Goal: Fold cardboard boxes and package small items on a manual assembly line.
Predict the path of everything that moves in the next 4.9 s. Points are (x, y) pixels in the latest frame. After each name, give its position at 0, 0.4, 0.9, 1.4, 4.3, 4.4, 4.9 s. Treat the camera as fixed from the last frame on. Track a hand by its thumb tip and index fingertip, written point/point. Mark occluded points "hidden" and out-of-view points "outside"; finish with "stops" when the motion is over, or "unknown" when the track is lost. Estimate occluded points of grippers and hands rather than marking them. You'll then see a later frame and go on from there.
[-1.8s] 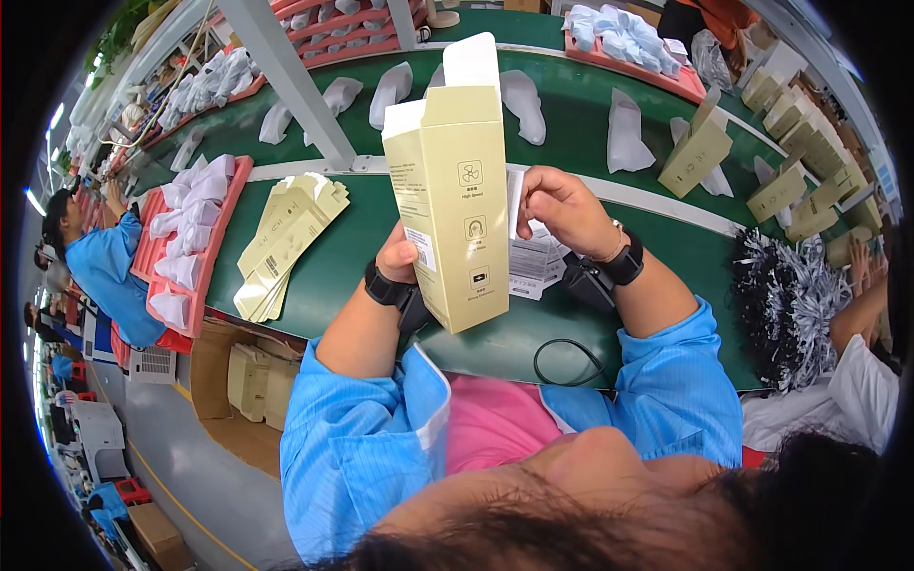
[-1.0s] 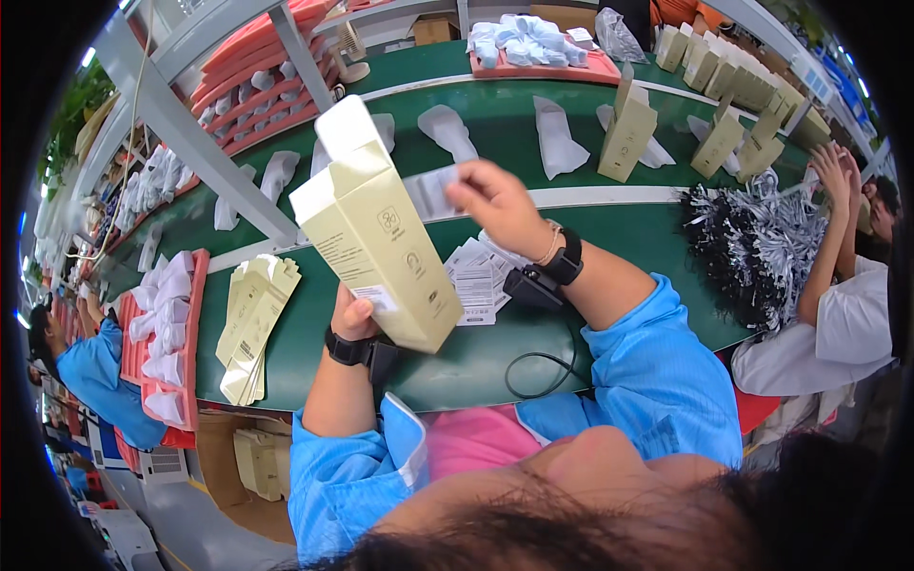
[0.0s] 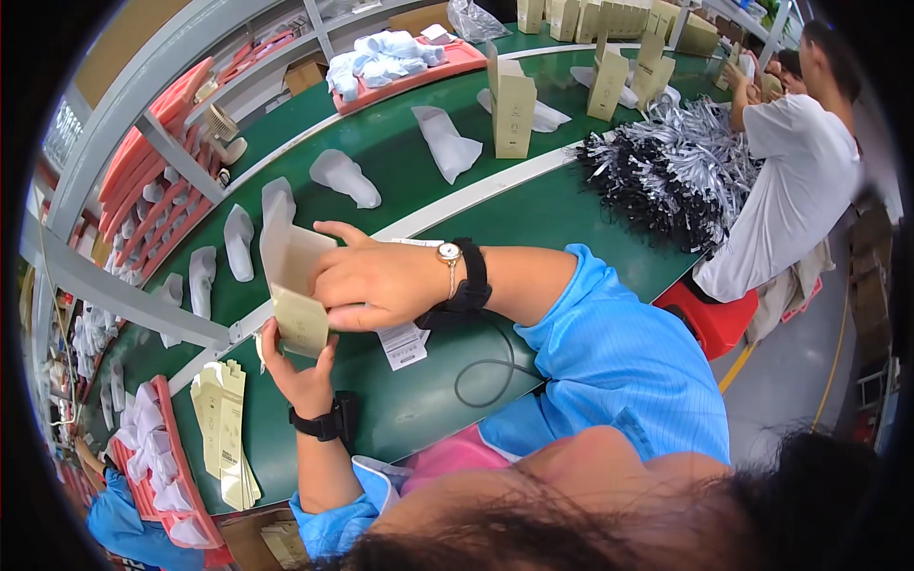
beige cardboard box: (297, 285) (312, 219) (409, 145) (467, 119) stops
left hand: (332, 340)/(271, 316) (322, 328)/(270, 309) (330, 329)/(313, 308) (356, 355)/(353, 326) stops
right hand: (341, 318)/(328, 310) (348, 237)/(333, 218) (401, 144)/(394, 117) (371, 377)/(354, 366) (373, 376)/(358, 366) stops

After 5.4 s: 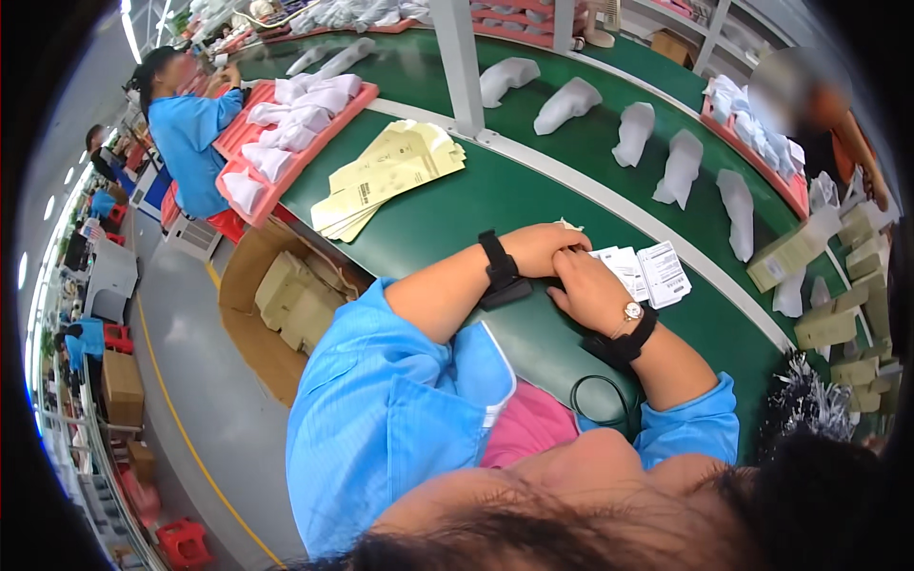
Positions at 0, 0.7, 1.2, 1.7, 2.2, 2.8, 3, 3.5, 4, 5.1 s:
beige cardboard box: (391, 174) (412, 154) (434, 140) (614, 237) (609, 244) (596, 236) (601, 203) (563, 159) hidden (572, 161)
white printed card: hidden hidden hidden hidden hidden hidden hidden (609, 266) (615, 267) (626, 209)
left hand: (573, 266)/(587, 246) (389, 195)/(393, 136) (413, 171)/(409, 100) (533, 224)/(544, 169) (545, 220)/(575, 187) (573, 227)/(574, 185) (589, 221)/(561, 150) (566, 190)/(534, 138) unknown
right hand: (553, 291)/(556, 263) (551, 289)/(545, 266) (541, 287)/(537, 251) (620, 259)/(627, 180) (604, 252)/(603, 210) (602, 254)/(604, 209) (610, 251)/(612, 197) (608, 284)/(615, 262) (620, 268)/(629, 250) (630, 226)/(637, 221)

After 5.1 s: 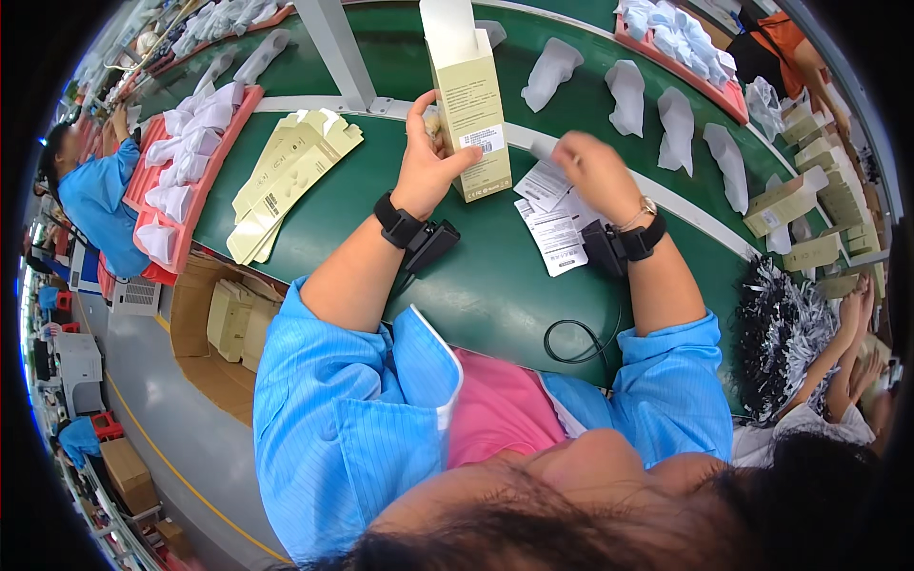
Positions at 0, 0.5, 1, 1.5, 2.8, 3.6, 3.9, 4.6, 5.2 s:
beige cardboard box: (471, 114) (519, 139) (557, 110) (633, 101) (707, 147) stops
beige cardboard box: (291, 178) (291, 178) (291, 178) (290, 180) (527, 191) (521, 205) (518, 124) (484, 113) (468, 109)
left hand: (481, 152)/(440, 95) (498, 189)/(492, 116) (444, 141)/(419, 87) (360, 147)/(340, 113) (506, 199)/(514, 156) (507, 211)/(516, 165) (472, 149)/(412, 90) unknown
right hand: (556, 166)/(562, 159) (564, 166)/(564, 147) (603, 121)/(615, 118) (660, 105)/(669, 95) (559, 173)/(542, 114) (528, 225)/(514, 155) (530, 199)/(530, 151) (528, 194)/(545, 188) (521, 198)/(535, 188)

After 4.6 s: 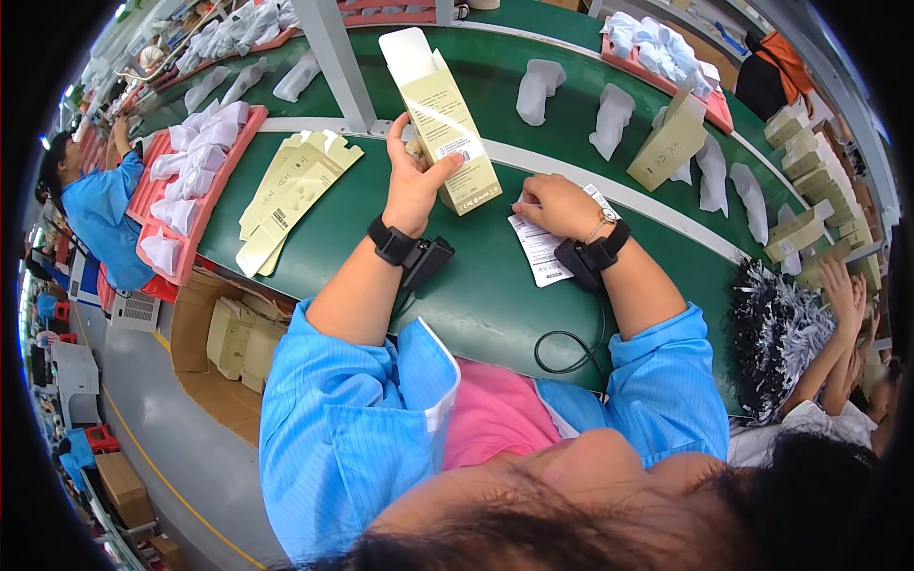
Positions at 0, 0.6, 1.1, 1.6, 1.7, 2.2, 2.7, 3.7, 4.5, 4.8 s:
white printed card: (528, 223) (521, 222) (516, 220) (525, 169) (531, 165) (529, 180) (525, 200) (532, 196) (527, 200) (544, 158)
right hand: (518, 209)/(534, 204) (512, 213)/(525, 204) (510, 207)/(511, 206) (530, 176)/(506, 161) (538, 166)/(513, 145) (538, 166)/(518, 143) (535, 194)/(517, 175) (789, 253)/(788, 243) (525, 226)/(537, 214) (553, 171)/(561, 167)

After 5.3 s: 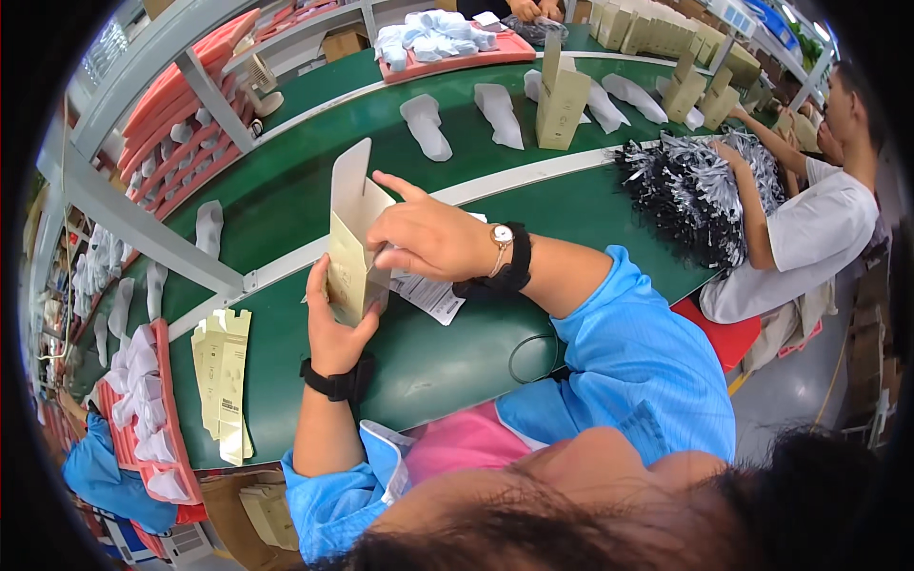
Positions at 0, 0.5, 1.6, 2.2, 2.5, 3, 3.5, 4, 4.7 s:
beige cardboard box: (357, 250) (363, 139) (387, 128) stops
item in white wrapping sleeve: hidden hidden (574, 196) (608, 181) (473, 265) (267, 391) (111, 426) (116, 454) (139, 446)
left hand: (375, 307)/(323, 256) (355, 290)/(312, 253) (354, 281)/(348, 262) (367, 281)/(361, 261) (426, 352)/(398, 270) (311, 428)/(286, 388) (129, 420)/(128, 417) (120, 436)/(122, 445) (118, 439)/(119, 441)
right hand: (379, 269)/(375, 250) (382, 161)/(383, 140) (588, 193)/(579, 152) (597, 164)/(601, 137) (479, 271)/(462, 197) (238, 302)/(254, 324) (300, 346)/(310, 352) (310, 349)/(315, 352) (313, 351)/(314, 353)

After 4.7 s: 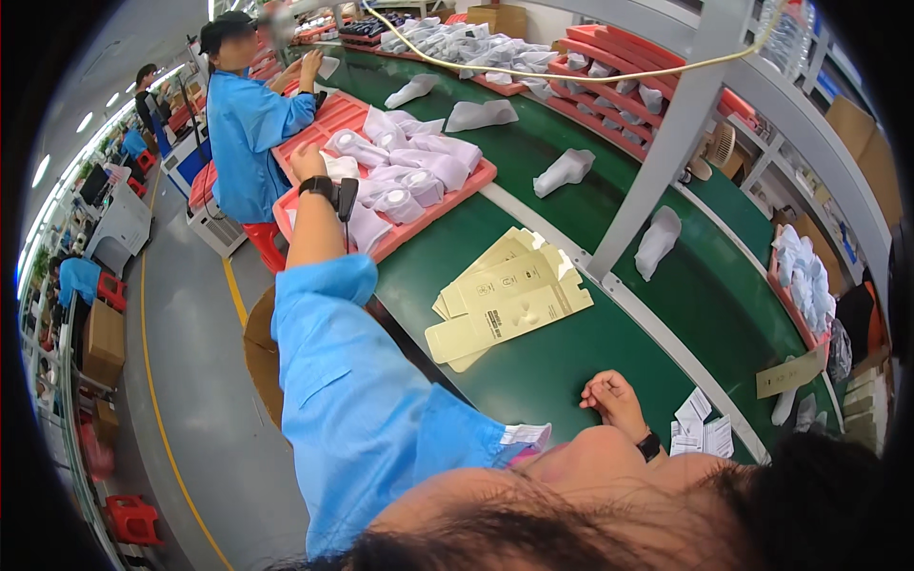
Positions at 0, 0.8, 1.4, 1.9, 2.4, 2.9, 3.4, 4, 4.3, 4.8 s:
beige cardboard box: (511, 307) (525, 292) (670, 330) (727, 435) (714, 418) (712, 407) (695, 349) (711, 375) (717, 406) (776, 382)
beige cardboard box: hidden hidden hidden (529, 313) (529, 313) (529, 313) (529, 313) (529, 313) (529, 313) (547, 284)
white printed card: hidden hidden hidden hidden hidden hidden (683, 410) (765, 408) hidden hidden
left hand: (326, 137)/(321, 138) (518, 321)/(526, 253) (630, 379)/(657, 271) (697, 426)/(717, 365) (677, 414)/(715, 398) (680, 397)/(708, 365) (680, 378)/(671, 309) (674, 402)/(691, 337) (668, 423)/(704, 365) (537, 311)/(543, 236)
right hand: (597, 387)/(593, 386) (556, 464)/(551, 457) (695, 450)/(709, 416) (733, 441)/(753, 381) (709, 431)/(725, 405) (708, 429)/(738, 402) (672, 421)/(683, 408) (768, 418)/(775, 410) (729, 417)/(739, 407) (783, 386)/(793, 383)

